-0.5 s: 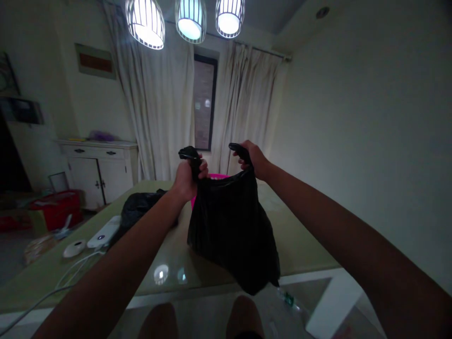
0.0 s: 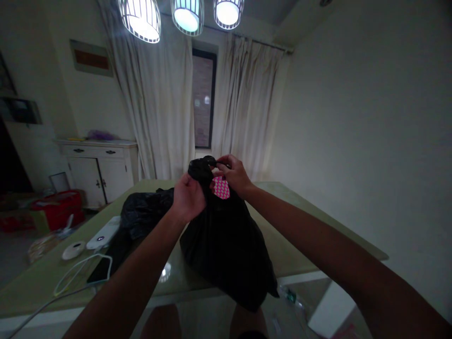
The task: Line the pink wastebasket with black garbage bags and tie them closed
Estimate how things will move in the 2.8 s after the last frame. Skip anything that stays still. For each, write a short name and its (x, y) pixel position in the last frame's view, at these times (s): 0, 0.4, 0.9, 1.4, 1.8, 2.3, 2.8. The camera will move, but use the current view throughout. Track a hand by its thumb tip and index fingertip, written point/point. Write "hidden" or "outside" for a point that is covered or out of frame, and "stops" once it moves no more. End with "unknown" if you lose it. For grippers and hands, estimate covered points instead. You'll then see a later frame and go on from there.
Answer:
black garbage bag: (227, 243) (227, 247) (224, 257) (224, 259) (225, 265) (230, 260) (286, 230)
left hand: (201, 166)/(216, 167) (218, 175)/(212, 177) (218, 189)/(214, 189) (213, 186)/(209, 186) (216, 185)/(214, 196) (159, 215)/(161, 225) (169, 226)/(168, 215)
right hand: (216, 164)/(217, 163) (209, 175)/(213, 178) (210, 180)/(215, 178) (214, 199)/(214, 202) (215, 192)/(215, 195) (254, 209)/(252, 217) (293, 156)/(293, 160)

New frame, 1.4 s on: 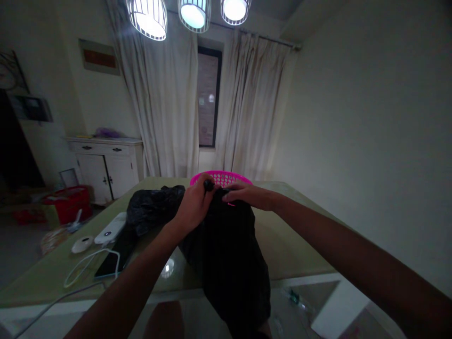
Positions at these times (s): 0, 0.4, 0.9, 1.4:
black garbage bag: (230, 259) (230, 265) (235, 260) (292, 232)
left hand: (219, 185)/(214, 185) (222, 184)/(220, 195) (164, 213)/(166, 223) (174, 224)/(173, 213)
right hand: (220, 198)/(219, 201) (221, 191)/(221, 194) (261, 209)/(257, 218) (301, 156)/(301, 160)

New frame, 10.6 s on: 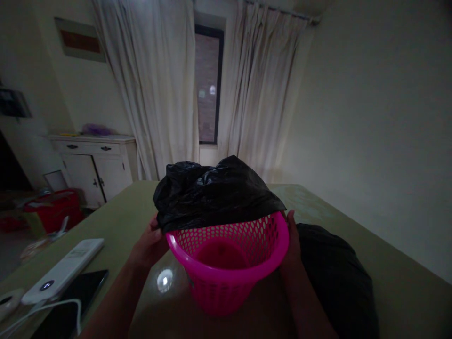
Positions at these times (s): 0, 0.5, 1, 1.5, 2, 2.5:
black garbage bag: (215, 195) (218, 203) (208, 196) (201, 189) (199, 191) (192, 199)
pink plastic wastebasket: (226, 261) (225, 268) (213, 259) (201, 239) (203, 239) (198, 244)
left hand: (163, 233)/(166, 217) (152, 230)/(157, 224) (153, 218)/(147, 222) (153, 209)/(146, 210) (150, 207)/(150, 207) (152, 214)/(147, 217)

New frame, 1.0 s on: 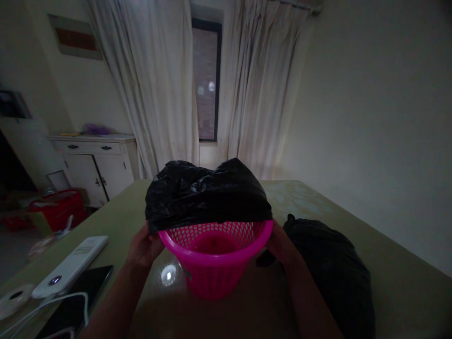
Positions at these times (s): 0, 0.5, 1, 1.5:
black garbage bag: (208, 193) (201, 187) (199, 189) (192, 196)
pink plastic wastebasket: (214, 254) (202, 235) (203, 235) (199, 240)
left hand: (154, 215)/(149, 219) (154, 207)/(147, 208) (151, 205)/(151, 204) (154, 212)/(148, 214)
right hand: (260, 221)/(257, 224) (254, 220)/(246, 214) (247, 222)/(243, 218) (238, 232)/(234, 230)

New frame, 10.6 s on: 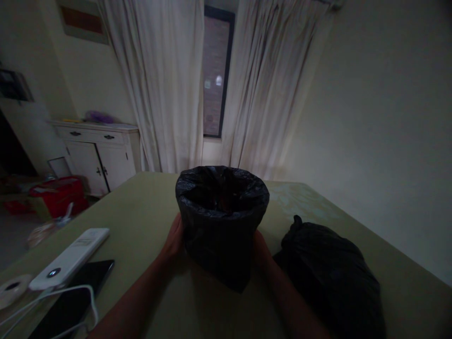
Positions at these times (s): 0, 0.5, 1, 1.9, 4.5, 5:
black garbage bag: (335, 275) (335, 275) (335, 275) (335, 275) (331, 279) (300, 257)
black garbage bag: (221, 222) (221, 217) (221, 215) (220, 188) (79, 260) (79, 260)
pink plastic wastebasket: (220, 235) (220, 238) (215, 249) (215, 244) (228, 212) (232, 219)
right hand: (238, 231)/(238, 219) (248, 223)/(243, 219) (257, 216)/(251, 211) (264, 213)/(267, 199) (297, 258)/(296, 243) unknown

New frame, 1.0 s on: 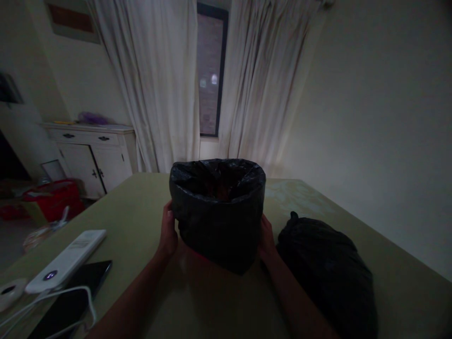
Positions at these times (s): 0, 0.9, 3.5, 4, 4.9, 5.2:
black garbage bag: (329, 269) (329, 269) (326, 271) (296, 251) (239, 213) (242, 211)
black garbage bag: (218, 213) (216, 186) (74, 259) stops
pink plastic wastebasket: (213, 247) (212, 242) (225, 210) (229, 217) (228, 245) (228, 245)
left hand: (169, 210)/(177, 201) (182, 222)/(171, 198) (184, 208)/(189, 212) (189, 211)/(203, 214) (155, 209)/(176, 197) (224, 187)/(228, 183)
right hand: (253, 212)/(248, 208) (259, 209)/(263, 196) (293, 251)/(291, 237) unknown

